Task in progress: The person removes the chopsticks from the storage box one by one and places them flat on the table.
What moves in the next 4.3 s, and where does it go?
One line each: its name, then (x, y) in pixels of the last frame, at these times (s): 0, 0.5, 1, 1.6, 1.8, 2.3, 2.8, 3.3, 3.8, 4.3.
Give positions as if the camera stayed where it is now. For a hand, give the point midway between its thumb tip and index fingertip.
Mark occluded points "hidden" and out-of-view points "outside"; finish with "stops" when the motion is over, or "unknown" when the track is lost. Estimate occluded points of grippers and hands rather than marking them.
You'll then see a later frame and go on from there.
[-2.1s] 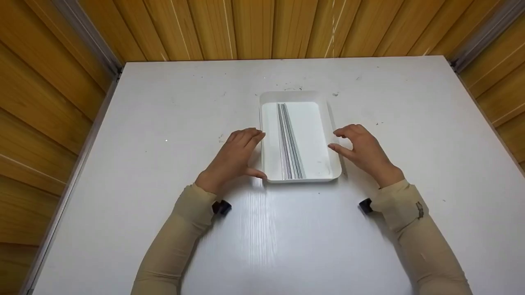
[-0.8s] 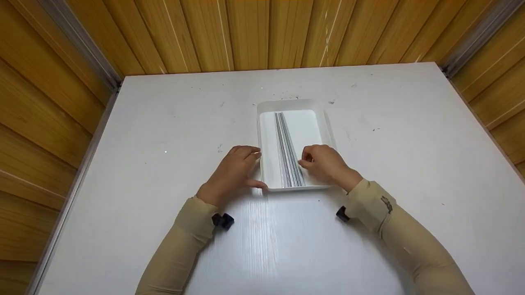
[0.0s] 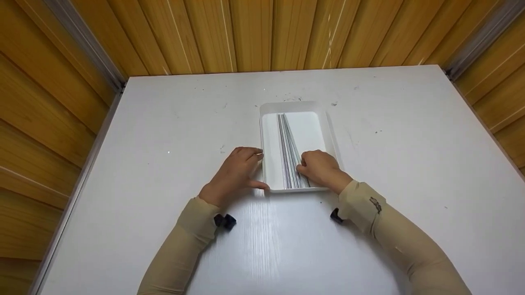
pale green chopstick: (297, 151) (299, 150) (307, 149) (320, 143) (324, 140) (335, 136) (339, 142) (338, 147) stops
right hand: (308, 172) (310, 170) (317, 166) (333, 159) (338, 158) (348, 157) (351, 161) stops

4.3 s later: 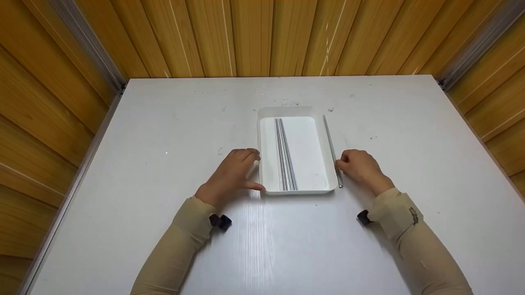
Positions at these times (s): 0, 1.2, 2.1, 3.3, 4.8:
right hand: (345, 167) (332, 154) (311, 164) (299, 171) (301, 171)

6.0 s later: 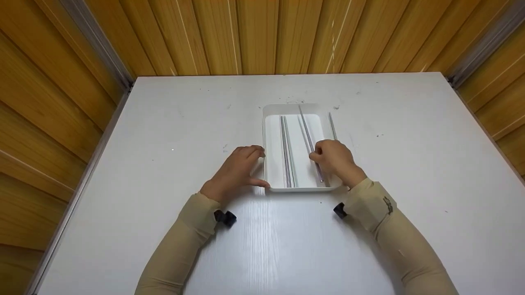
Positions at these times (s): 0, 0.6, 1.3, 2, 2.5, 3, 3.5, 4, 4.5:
lavender-blue chopstick: (311, 144) (320, 140) (334, 140) (340, 146) stops
right hand: (322, 161) (331, 158) (345, 158) (351, 162) (354, 164) stops

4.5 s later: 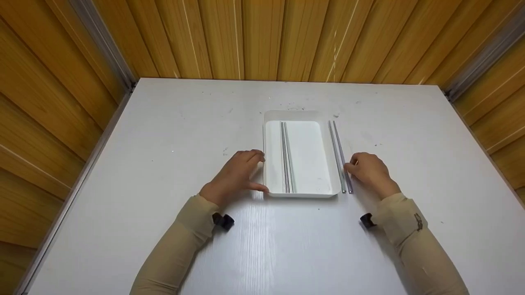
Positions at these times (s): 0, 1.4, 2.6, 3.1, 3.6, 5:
right hand: (354, 171) (332, 163) (308, 173) (302, 178) stops

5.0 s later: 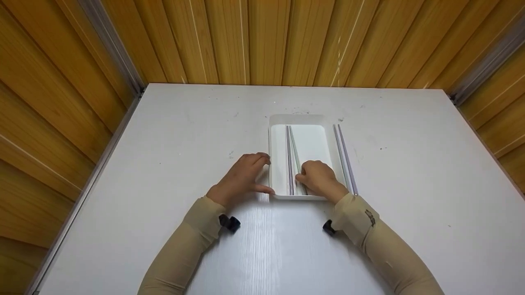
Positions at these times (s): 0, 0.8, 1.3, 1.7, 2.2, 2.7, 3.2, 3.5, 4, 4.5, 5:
pale green chopstick: (298, 160) (301, 160) (306, 160) (311, 160) (318, 158) (324, 155) (329, 153) (332, 151) (338, 151) (346, 154) (352, 158)
right hand: (306, 181) (312, 180) (316, 179) (321, 178) (328, 176) (332, 174) (340, 173) (344, 172) (351, 172) (357, 173) (363, 175)

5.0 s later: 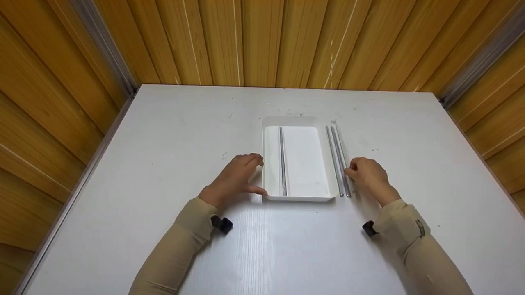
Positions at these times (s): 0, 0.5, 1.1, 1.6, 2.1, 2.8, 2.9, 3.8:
right hand: (355, 176) (358, 178) (358, 180) (357, 181) (356, 182) (358, 179) (358, 179) (348, 168)

